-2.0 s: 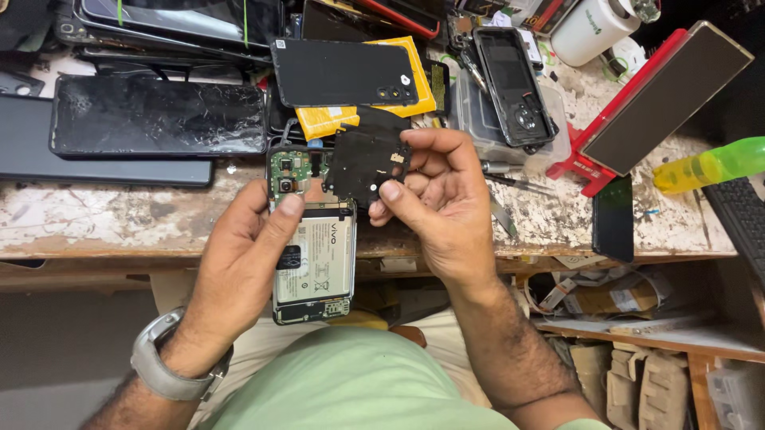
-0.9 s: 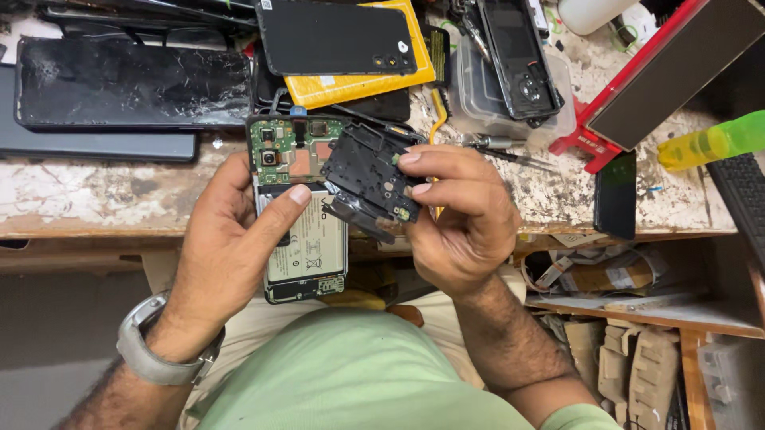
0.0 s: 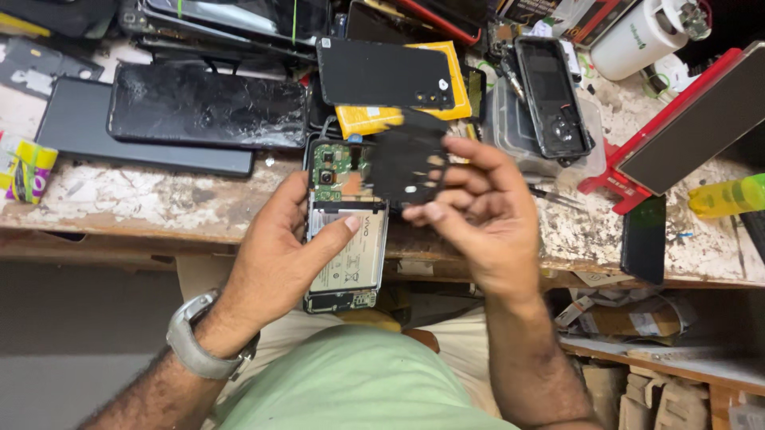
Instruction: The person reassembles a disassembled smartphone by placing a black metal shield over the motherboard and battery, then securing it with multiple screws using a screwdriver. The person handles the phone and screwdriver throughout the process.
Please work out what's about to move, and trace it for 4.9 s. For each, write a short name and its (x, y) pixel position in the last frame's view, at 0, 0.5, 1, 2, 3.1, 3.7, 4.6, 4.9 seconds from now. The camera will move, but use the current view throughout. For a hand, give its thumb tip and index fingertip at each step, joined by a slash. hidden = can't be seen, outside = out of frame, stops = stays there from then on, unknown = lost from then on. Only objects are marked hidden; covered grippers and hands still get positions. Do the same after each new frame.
disassembled Vivo smartphone: (347, 227) (349, 231) (349, 235) (346, 220) (348, 216) (344, 209) stops
black motherboard shield: (408, 159) (358, 174) (453, 146) (349, 170) (341, 184) (336, 161) (345, 156) (343, 154)
left hand: (352, 222)/(350, 182) (357, 236)/(350, 186) (311, 171)/(353, 177) (316, 175)/(355, 167) (289, 149)/(348, 171) (328, 176)/(352, 161) (329, 176)/(349, 158) (319, 164)/(349, 150)
right hand: (433, 207)/(452, 145) (397, 219)/(408, 156) (467, 197)/(498, 136) (380, 205)/(383, 145) (339, 159)/(339, 137) (354, 152)/(355, 123) (385, 176)/(362, 148) (376, 180)/(365, 143)

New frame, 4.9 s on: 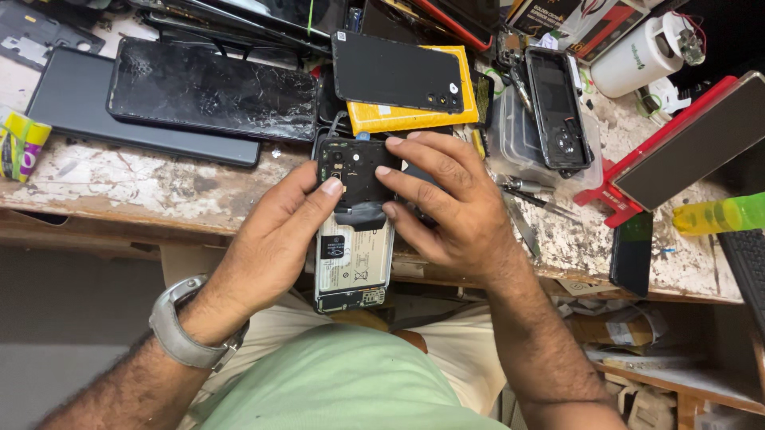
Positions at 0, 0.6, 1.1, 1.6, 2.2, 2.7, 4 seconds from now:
disassembled Vivo smartphone: (356, 227) (365, 237) (369, 247) (366, 249) (364, 249) (363, 252) (350, 242)
black motherboard shield: (357, 177) (369, 196) (372, 206) (370, 206) (371, 221) (368, 222) (357, 192)
left hand: (331, 186)/(361, 171) (343, 204)/(368, 193) (362, 215)/(370, 186) (367, 229)/(374, 171) (374, 244)/(363, 166) (370, 243)/(350, 156) (355, 229)/(357, 157)
right hand: (388, 204)/(383, 169) (414, 181)/(413, 140) (404, 189)/(429, 154) (406, 197)/(414, 147) (397, 208)/(403, 160) (389, 204)/(401, 161) (369, 245)/(393, 165)

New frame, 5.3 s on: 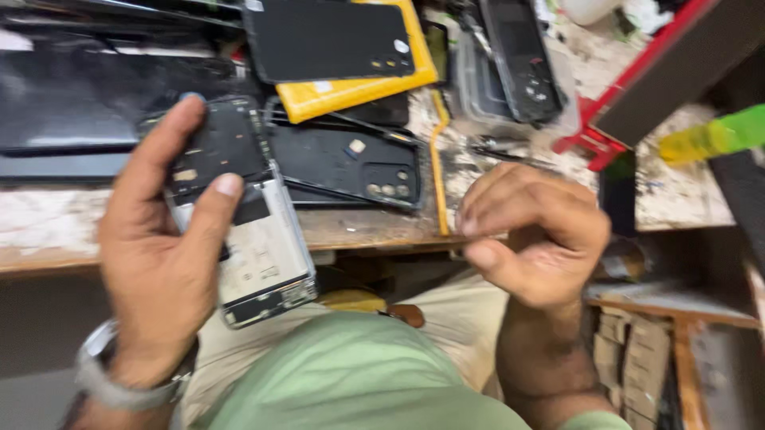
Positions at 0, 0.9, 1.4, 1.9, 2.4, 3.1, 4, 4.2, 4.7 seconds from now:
disassembled Vivo smartphone: (239, 213) (222, 196) (227, 195) (228, 191) (221, 185) (172, 204) (207, 234) (214, 238) (214, 245)
black motherboard shield: (219, 149) (194, 139) (193, 135) (190, 133) (177, 131) (117, 142) (163, 173) (170, 175) (171, 182)
blue-black phone side frame: (343, 155) (343, 155) (343, 155) (343, 155) (343, 155) (340, 156) (343, 129) (343, 87) (339, 137)
left hand: (229, 185)/(186, 111) (207, 166)/(172, 110) (210, 183)/(151, 91) (204, 183)/(145, 93) (181, 170)/(137, 93) (113, 194)/(58, 109) (160, 218)/(123, 137) (168, 222)/(134, 139) (164, 229)/(134, 146)
right hand: (470, 246)/(482, 229) (388, 210)/(400, 175) (495, 219)/(498, 123) (405, 220)/(437, 122) (385, 221)/(395, 124) (393, 218)/(395, 126) (428, 148)/(404, 112) (427, 110)/(400, 93) (413, 166)/(398, 108)

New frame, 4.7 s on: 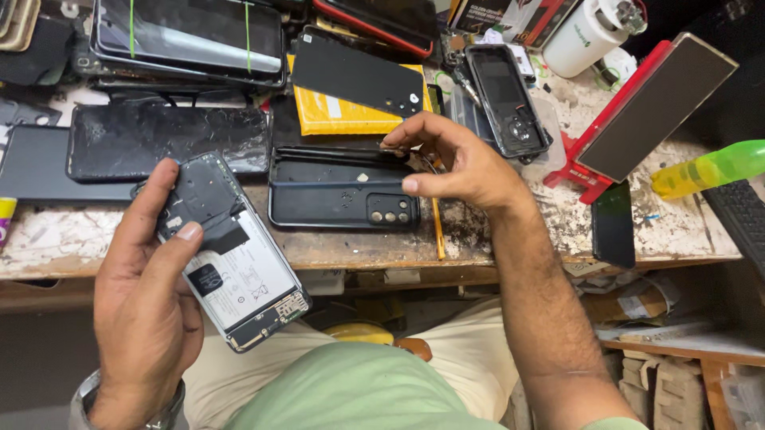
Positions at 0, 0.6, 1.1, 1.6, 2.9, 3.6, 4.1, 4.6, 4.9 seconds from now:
disassembled Vivo smartphone: (231, 253) (270, 270) (306, 261) (332, 199) (327, 193) (321, 193) (275, 152) (264, 159) (241, 159)
black motherboard shield: (201, 198) (265, 207) (295, 201) (293, 156) (301, 147) (295, 146) (221, 104) (213, 116) (186, 114)
blue-black phone side frame: (344, 167) (362, 260) (348, 228) (352, 148) (332, 188) (326, 189) (280, 151) (267, 158) (244, 158)
left hand: (191, 235)/(174, 169) (215, 203)/(279, 226) (299, 232)/(311, 239) (310, 187)/(323, 184) (255, 175)/(255, 122) (268, 166)/(265, 115) (184, 139)/(199, 95) (177, 151)/(194, 110) (154, 162)/(169, 119)
right hand: (407, 190)/(394, 142) (448, 275)/(429, 166) (411, 210)/(424, 121) (329, 274)/(392, 181) (338, 282)/(376, 208) (332, 289)/(371, 210) (365, 267)/(367, 250) (329, 270)/(319, 268) (371, 229)/(361, 220)

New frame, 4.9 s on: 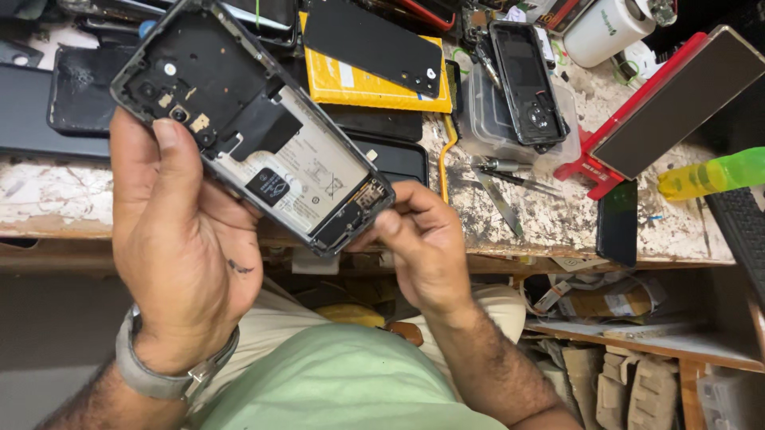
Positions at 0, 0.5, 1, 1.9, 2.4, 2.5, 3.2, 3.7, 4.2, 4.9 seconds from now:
disassembled Vivo smartphone: (253, 129) (248, 132) (250, 143) (319, 228) (333, 228) (336, 234) (361, 231) (358, 225) (366, 210) (377, 197)
black motherboard shield: (197, 74) (196, 79) (202, 92) (300, 194) (323, 192) (332, 198) (366, 190) (364, 182) (372, 166) (386, 152)
blue-black phone side frame: (253, 129) (248, 132) (250, 143) (319, 228) (333, 228) (336, 234) (361, 231) (358, 225) (366, 210) (377, 197)
left hand: (160, 125)/(178, 78) (157, 132)/(178, 92) (162, 144)/(180, 102) (251, 209)/(268, 156) (274, 209)/(295, 164) (286, 218)/(306, 170) (327, 205)/(353, 165) (321, 142)/(343, 170) (322, 165)/(359, 177) (337, 163)/(368, 151)
right hand: (384, 214)/(373, 204) (390, 200)/(368, 191) (385, 200)/(378, 198) (372, 209)/(369, 198) (390, 193)/(378, 180) (400, 176)/(389, 158) (423, 156)/(409, 157) (421, 153)/(410, 155) (432, 141)/(423, 140) (449, 130)/(438, 131)

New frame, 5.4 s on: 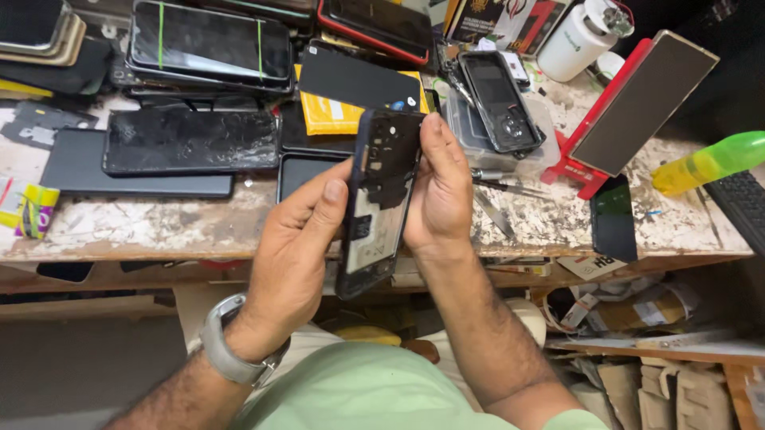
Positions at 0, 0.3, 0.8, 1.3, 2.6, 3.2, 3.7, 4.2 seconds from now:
disassembled Vivo smartphone: (380, 201) (396, 229) (413, 225) (409, 181) (397, 176) (400, 188) stops
blue-black phone side frame: (378, 201) (396, 229) (420, 217) (410, 175) (401, 168) (401, 183) stops
left hand: (340, 189)/(368, 161) (373, 203)/(374, 96) (390, 197)/(403, 173) (379, 174)/(377, 142) (350, 153)/(360, 132) (379, 192)/(383, 166) (365, 195)/(363, 167) (358, 192)/(350, 165)
right hand: (435, 123)/(411, 122) (397, 127)/(371, 139) (384, 169)/(355, 171) (426, 214)/(447, 177) (420, 188)/(431, 163) (426, 208)/(443, 172) (435, 204)/(458, 187) (453, 202)/(473, 193)

